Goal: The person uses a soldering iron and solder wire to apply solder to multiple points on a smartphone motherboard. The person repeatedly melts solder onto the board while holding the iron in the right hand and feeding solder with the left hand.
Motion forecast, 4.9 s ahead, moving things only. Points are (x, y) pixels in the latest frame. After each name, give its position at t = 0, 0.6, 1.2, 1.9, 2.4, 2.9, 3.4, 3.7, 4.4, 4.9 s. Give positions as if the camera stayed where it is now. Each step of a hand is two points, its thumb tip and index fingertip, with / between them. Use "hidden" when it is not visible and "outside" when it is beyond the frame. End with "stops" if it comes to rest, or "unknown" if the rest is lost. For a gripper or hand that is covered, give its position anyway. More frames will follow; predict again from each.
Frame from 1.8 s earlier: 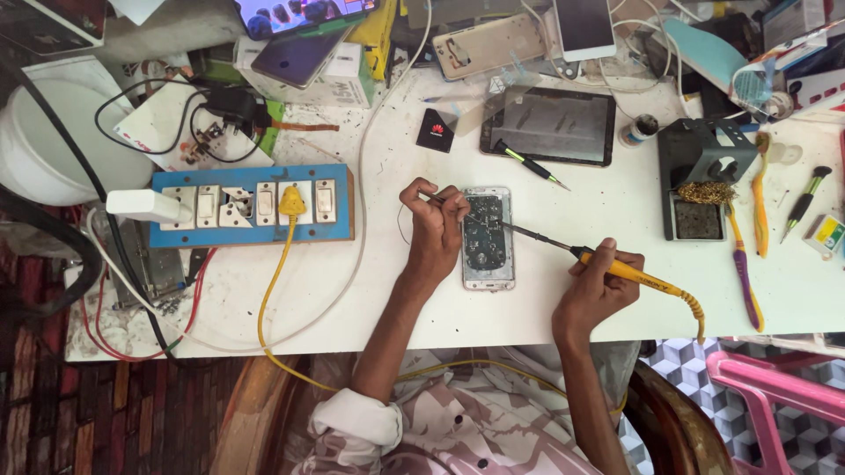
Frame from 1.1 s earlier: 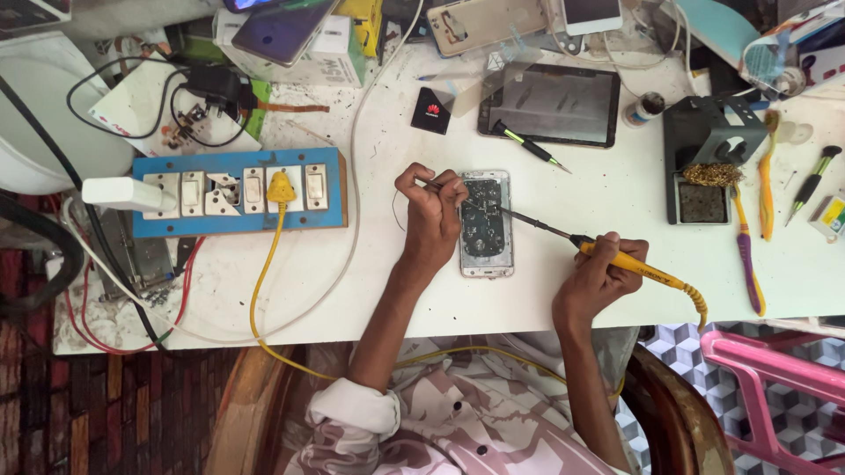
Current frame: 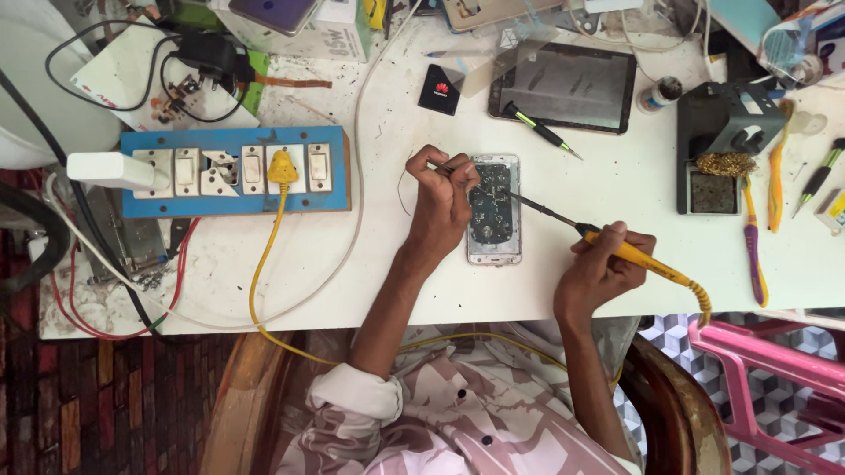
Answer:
yellow soldering iron: (598, 239) (612, 240) (606, 242) (607, 236) (612, 211) (613, 210) (618, 213) (616, 221) (612, 228) (607, 227)
right hand: (622, 223)/(609, 236) (644, 226)/(624, 236) (636, 228)/(620, 243) (641, 221)/(624, 235) (646, 191)/(623, 215) (649, 198)/(622, 215) (656, 201)/(628, 216) (650, 215)/(624, 220) (643, 213)/(624, 228) (633, 210)/(619, 230)

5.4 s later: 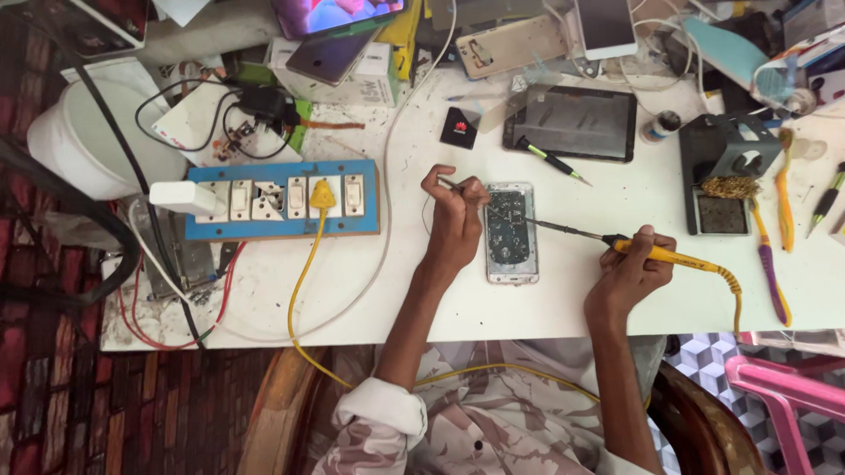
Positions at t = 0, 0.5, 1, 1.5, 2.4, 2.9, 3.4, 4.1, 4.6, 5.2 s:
left hand: (473, 184)/(457, 177) (482, 180)/(468, 163) (468, 183)/(456, 174) (465, 183)/(452, 177) (469, 190)/(456, 183) stops

